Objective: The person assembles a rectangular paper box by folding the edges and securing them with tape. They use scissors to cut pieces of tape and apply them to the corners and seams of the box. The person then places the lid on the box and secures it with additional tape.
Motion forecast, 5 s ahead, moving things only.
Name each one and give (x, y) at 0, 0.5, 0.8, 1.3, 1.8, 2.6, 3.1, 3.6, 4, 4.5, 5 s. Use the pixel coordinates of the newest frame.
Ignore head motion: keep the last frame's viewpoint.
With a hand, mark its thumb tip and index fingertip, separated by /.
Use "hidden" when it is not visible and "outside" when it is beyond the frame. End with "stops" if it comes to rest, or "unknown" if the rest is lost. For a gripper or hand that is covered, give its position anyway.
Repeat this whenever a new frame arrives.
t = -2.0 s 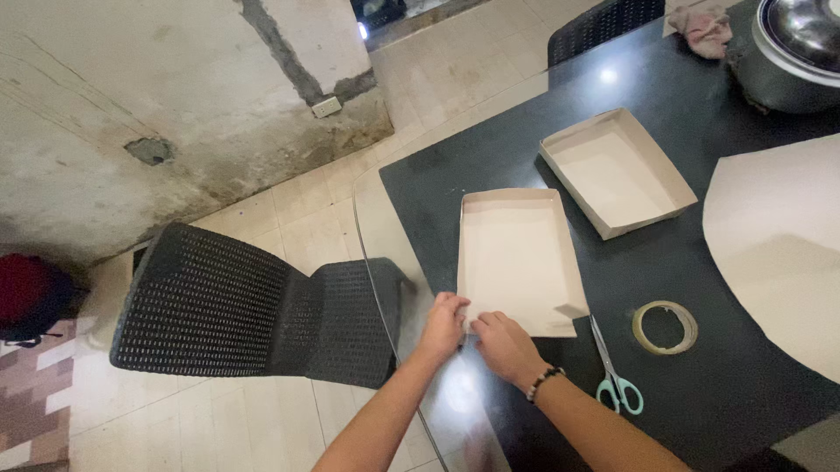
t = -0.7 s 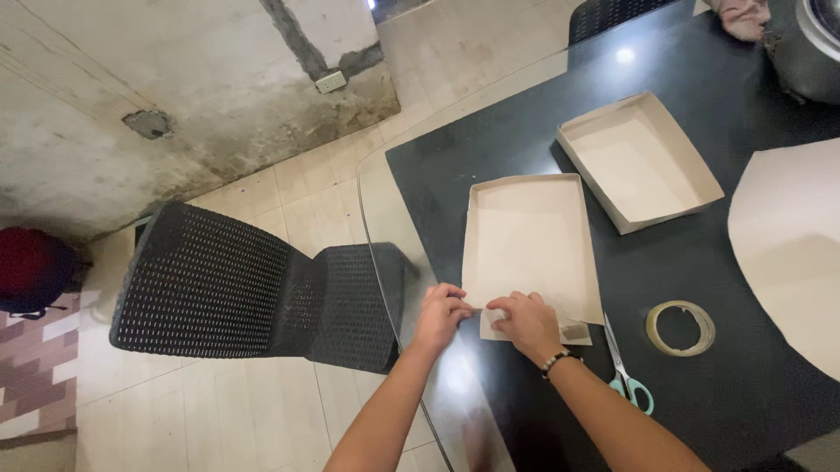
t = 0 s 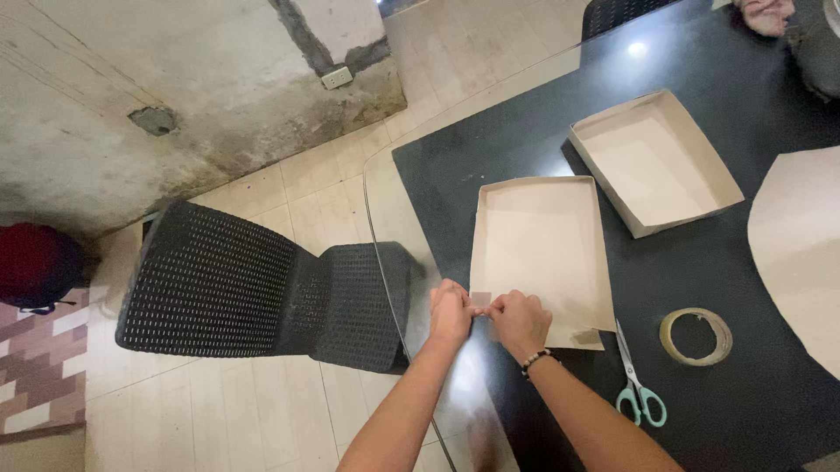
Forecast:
paper box with loose corner flaps: (541, 258) (542, 258) (543, 255) (547, 261) (551, 261) (554, 265) (557, 269) (564, 275) stops
roll of clear tape: (696, 337) (696, 337) (696, 337) (696, 337) (696, 337) (696, 337) (696, 337) (695, 341) (631, 304) (625, 323) (628, 350)
left hand: (479, 313)/(467, 306) (481, 306)/(466, 299) (483, 297)/(468, 295) (489, 322)/(483, 291) (499, 322)/(493, 304) (501, 334)/(488, 312) (506, 312)/(493, 313) (499, 320)/(517, 289) (631, 309)/(616, 273) (641, 310)/(642, 304) (658, 342)/(666, 337)
right hand: (488, 309)/(494, 313) (486, 311)/(498, 316) (487, 313)/(500, 314) (547, 345)/(552, 315) (599, 331)/(593, 330) (584, 322)/(599, 327) (599, 359)/(605, 353) (672, 362)/(678, 356) (638, 340)/(630, 326) (631, 338)/(617, 333) (664, 324)/(633, 329)

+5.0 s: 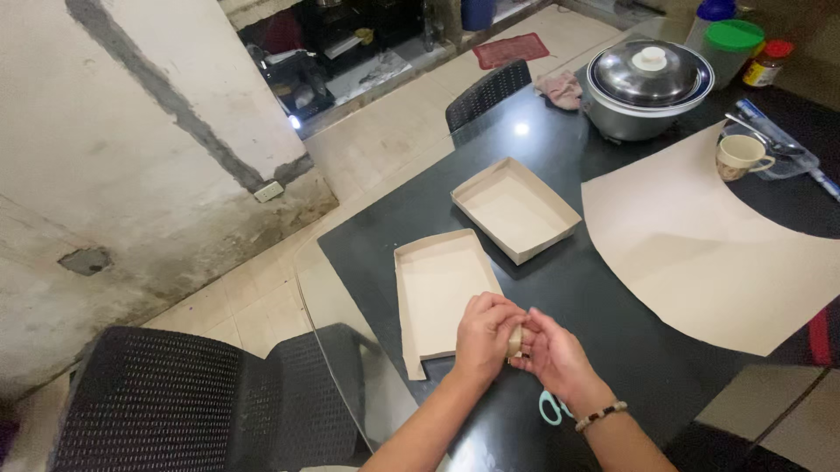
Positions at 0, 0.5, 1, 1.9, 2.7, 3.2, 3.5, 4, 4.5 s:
roll of clear tape: (516, 340) (535, 357) (533, 350) (492, 342) (481, 334) (489, 336) (495, 333) (526, 326) (556, 331)
mint-handled scissors: (550, 403) (550, 403) (550, 403) (564, 387) (547, 331) (545, 325) (552, 325) (600, 342) (616, 341)
small piece of clear tape: hidden hidden hidden hidden hidden hidden hidden (529, 261) (552, 272)
left hand: (519, 320)/(523, 314) (531, 345)/(536, 343) (536, 338)/(538, 331) (493, 322)/(495, 295) (483, 312)/(490, 284) (493, 316)/(504, 286) (500, 314)/(511, 283) (528, 312)/(528, 259) (554, 318)/(546, 269)
right hand: (535, 313)/(517, 323) (530, 321)/(522, 329) (536, 302)/(527, 326) (567, 400)/(572, 392) (554, 350)/(548, 333) (555, 338)/(544, 322) (562, 339)/(551, 323) (609, 364)/(605, 345) (560, 326)/(562, 308)

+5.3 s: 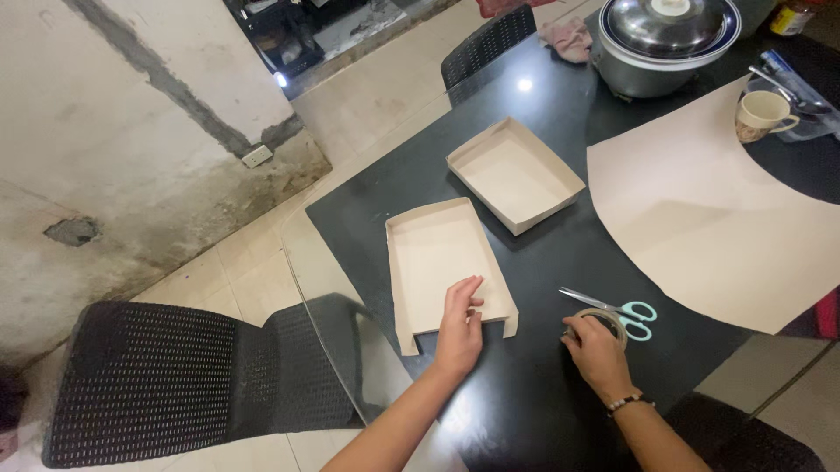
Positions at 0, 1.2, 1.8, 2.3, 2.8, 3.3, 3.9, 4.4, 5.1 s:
paper box with loose corner flaps: (444, 265) (444, 265) (444, 265) (444, 265) (443, 266) (442, 265) (432, 267) (427, 268) (424, 266)
small piece of clear tape: (478, 281) (498, 308) (508, 311) (500, 309) (484, 305) (485, 287) (470, 281) (472, 272) (492, 255)
left hand: (477, 316)/(483, 279) (485, 326)/(493, 300) (469, 319)/(462, 292) (498, 317)/(494, 308) (484, 316)/(480, 302) (477, 321)/(484, 284) (466, 317)/(468, 280) (476, 331)/(470, 273) (481, 314)/(486, 255)
right hand: (564, 339)/(566, 322) (512, 310)/(505, 305) (513, 310)/(511, 309) (502, 314)/(508, 310) (537, 314)/(529, 298) (513, 321)/(506, 305) (498, 321)/(493, 311) (491, 311)/(497, 306) (493, 311)/(491, 302)

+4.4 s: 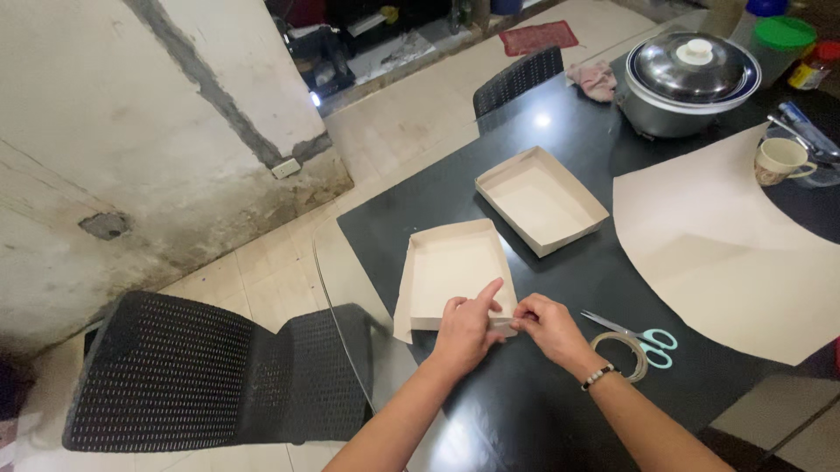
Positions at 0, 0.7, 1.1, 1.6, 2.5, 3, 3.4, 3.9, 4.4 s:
small piece of clear tape: (500, 282) (519, 267) (508, 267) (512, 265) (536, 279) (526, 260) (520, 253) (532, 261) (527, 262)
left hand: (500, 339)/(499, 282) (506, 324)/(515, 267) (509, 325)/(504, 266) (486, 318)/(511, 267) (524, 340)/(532, 277) (504, 323)/(519, 257) (495, 310)/(513, 250) (502, 315)/(527, 256) (503, 323)/(523, 260)
right hand: (514, 323)/(519, 319) (518, 322)/(516, 313) (515, 321)/(523, 316) (520, 317)/(520, 310) (528, 310)/(529, 312) (527, 309)/(531, 306) (529, 313)/(529, 293) (529, 317)/(530, 298) (527, 315)/(530, 314)

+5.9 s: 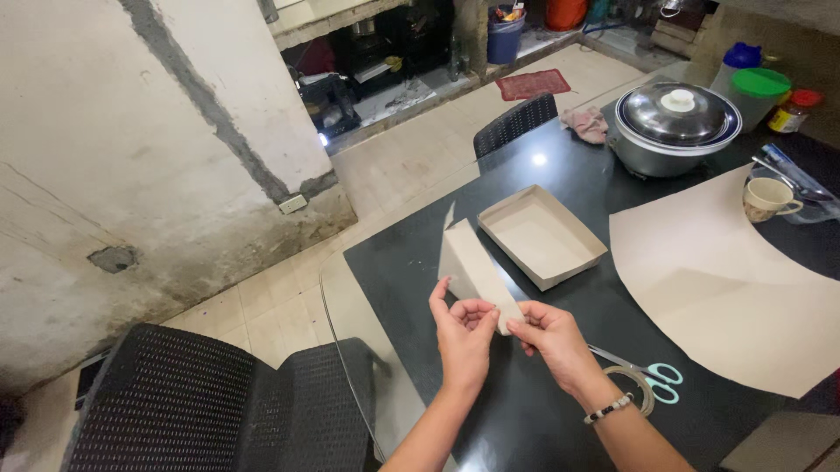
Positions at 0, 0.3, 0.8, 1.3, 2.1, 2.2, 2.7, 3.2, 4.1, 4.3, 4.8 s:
paper box with loose corner flaps: (472, 273) (479, 272) (498, 281) (521, 294) (532, 304) (514, 301) (487, 299) stops
small piece of clear tape: (448, 279) (455, 285) (453, 285) (458, 283) (449, 284) (446, 283) (453, 286) (476, 293) (498, 307) (509, 311) (501, 314)
left hand: (495, 311)/(449, 279) (495, 309)/(456, 284) (492, 308)/(455, 285) (493, 308)/(458, 282) (489, 309)/(450, 280) (489, 312)/(448, 281) (498, 315)/(457, 285) (470, 310)/(477, 294) (507, 328)/(494, 320) (503, 325)/(504, 311) (504, 327)/(492, 322)
right hand: (510, 322)/(502, 316) (511, 319)/(507, 328) (518, 312)/(510, 320) (516, 319)/(515, 334) (501, 321)/(486, 322) (505, 322)/(487, 318) (510, 322)/(496, 322) (516, 314)/(505, 322) (516, 318)/(506, 329) stops

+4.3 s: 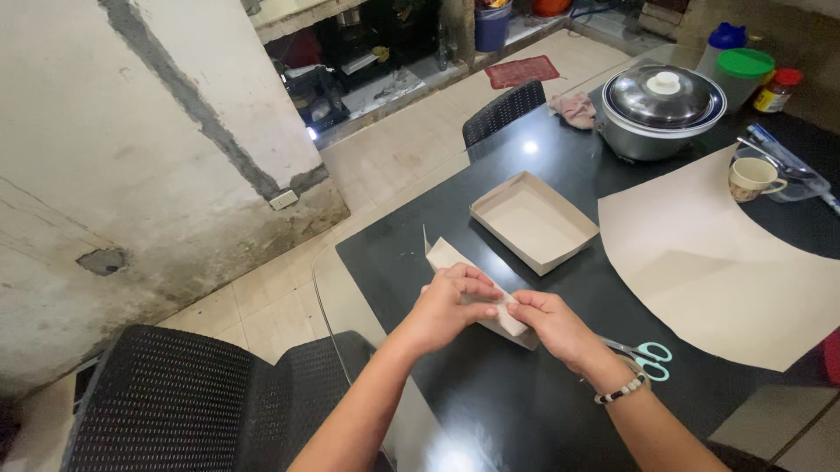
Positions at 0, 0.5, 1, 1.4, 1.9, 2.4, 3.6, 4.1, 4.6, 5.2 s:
left hand: (497, 312)/(498, 298) (498, 313)/(487, 309) (509, 330)/(481, 316) (510, 335)/(482, 311) (511, 337)/(483, 308) (508, 335)/(480, 307) (490, 303)/(482, 300) (508, 319)/(485, 305) stops
right hand: (510, 306)/(501, 316) (508, 306)/(500, 319) (507, 308)/(505, 323) (507, 310)/(504, 327) (507, 310)/(502, 325) (500, 341)/(499, 333) (503, 326)/(500, 319) (498, 326)/(497, 321) (497, 326)/(495, 320) (506, 320)/(497, 321)

